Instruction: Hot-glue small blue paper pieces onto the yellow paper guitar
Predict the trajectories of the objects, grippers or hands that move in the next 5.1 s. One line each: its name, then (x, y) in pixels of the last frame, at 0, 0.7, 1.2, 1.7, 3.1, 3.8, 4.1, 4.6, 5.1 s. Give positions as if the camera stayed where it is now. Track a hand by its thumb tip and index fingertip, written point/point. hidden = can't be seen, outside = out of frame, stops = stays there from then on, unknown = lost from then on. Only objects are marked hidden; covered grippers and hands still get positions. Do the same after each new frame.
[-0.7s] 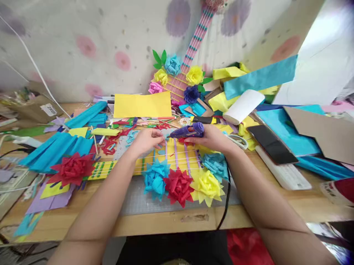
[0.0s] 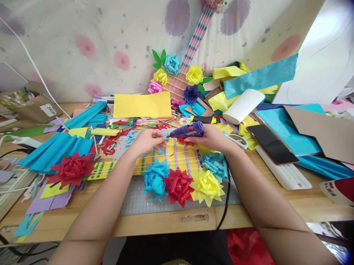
dark blue hot glue gun: (189, 130) (197, 122) (211, 119) hidden hidden hidden hidden hidden hidden
small blue paper piece: (165, 135) (166, 136) (157, 132) (158, 129) (159, 133) (161, 133) (164, 135) stops
left hand: (169, 140)/(164, 141) (169, 139)/(165, 140) (158, 126)/(153, 125) (162, 130)/(156, 129) (159, 138)/(160, 127) (161, 137)/(157, 129) (164, 145)/(161, 134) (165, 128)/(168, 134) (161, 127)/(163, 128)
right hand: (184, 140)/(183, 135) (191, 132)/(190, 129) (206, 126)/(208, 125) unknown

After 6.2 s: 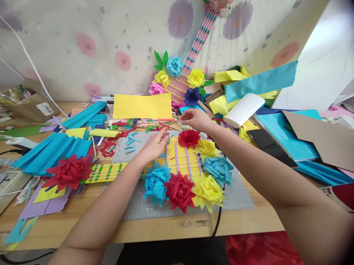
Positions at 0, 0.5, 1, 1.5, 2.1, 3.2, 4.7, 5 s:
left hand: (167, 136)/(168, 128) (175, 146)/(175, 138) (182, 155)/(177, 147) (178, 151)/(177, 148) (161, 135)/(162, 133) (162, 137)/(163, 133) (152, 148)/(156, 145) (152, 148)/(153, 147)
right hand: (182, 124)/(180, 122) (171, 131)/(169, 127) (167, 136)/(166, 134) (168, 138)/(166, 135) (171, 137)/(166, 131) (176, 139)/(167, 131) (229, 128)/(231, 128) (226, 138)/(226, 131)

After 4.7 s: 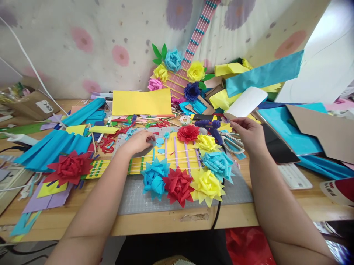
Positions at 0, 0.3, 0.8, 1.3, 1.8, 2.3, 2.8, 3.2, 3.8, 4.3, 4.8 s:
dark blue hot glue gun: (209, 124) (209, 124) (209, 125) (218, 117) (207, 119) (193, 126) stops
small blue paper piece: hidden hidden (154, 130) (158, 129) (163, 129) stops
left hand: (152, 144)/(155, 141) (151, 144)/(152, 143) (154, 134)/(156, 132) (162, 128)/(158, 129) (163, 128)/(161, 127) (165, 129)/(161, 126) (163, 130)/(160, 129) stops
right hand: (229, 123)/(231, 122) (226, 133)/(226, 125) (208, 136)/(211, 133) (215, 126)/(217, 126) (202, 129)/(201, 123) (188, 136)/(187, 132) (187, 134)/(185, 130) stops

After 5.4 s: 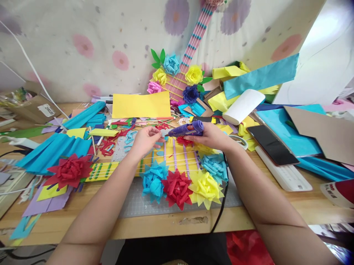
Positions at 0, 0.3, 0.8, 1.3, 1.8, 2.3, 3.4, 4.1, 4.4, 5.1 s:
dark blue hot glue gun: (188, 130) (187, 131) (221, 111) (210, 129) stops
left hand: (162, 134)/(160, 134) (162, 134)/(160, 134) (158, 127)/(153, 128) (161, 136)/(156, 133) (162, 144)/(160, 139) (161, 143)/(160, 143) (163, 144)/(163, 145) (158, 137)/(157, 136) (159, 138)/(158, 138) (162, 141)/(160, 137)
right hand: (185, 138)/(184, 134) (184, 139)/(184, 135) (210, 119)/(211, 122) (206, 138)/(209, 137) (193, 126)/(195, 122) (166, 140)/(166, 139) (169, 143)/(167, 142) (169, 140)/(171, 140) stops

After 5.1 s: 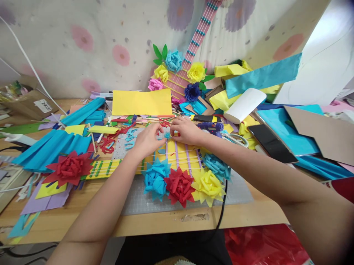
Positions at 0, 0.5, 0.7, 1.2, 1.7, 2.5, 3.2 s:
left hand: (164, 139)/(162, 135) (166, 139)/(165, 133) (165, 139)/(165, 133) (165, 139)/(164, 133) (163, 138)/(163, 131) (151, 132)/(152, 124) (156, 142)/(154, 139)
right hand: (172, 136)/(172, 137) (172, 135)/(170, 133) (176, 136)/(171, 132) (178, 136)/(169, 133) (179, 135)/(170, 131) (180, 138)/(173, 137) (188, 129)/(182, 127)

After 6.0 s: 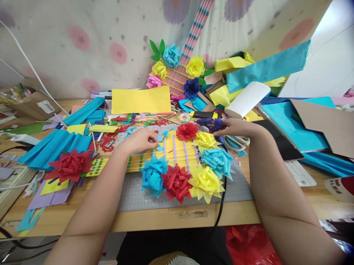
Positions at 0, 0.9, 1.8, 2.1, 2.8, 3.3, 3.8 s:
left hand: (156, 144)/(155, 147) (154, 145)/(156, 144) (155, 145)/(156, 146) (156, 144)/(156, 146) (155, 144)/(157, 145) (157, 142)/(158, 144) (158, 140)/(158, 139)
right hand: (211, 134)/(216, 133) (219, 131)/(236, 125) (192, 137)/(202, 136) (172, 143)/(174, 145) (167, 136)/(165, 136) (164, 145)/(163, 144) (165, 142)/(165, 143)

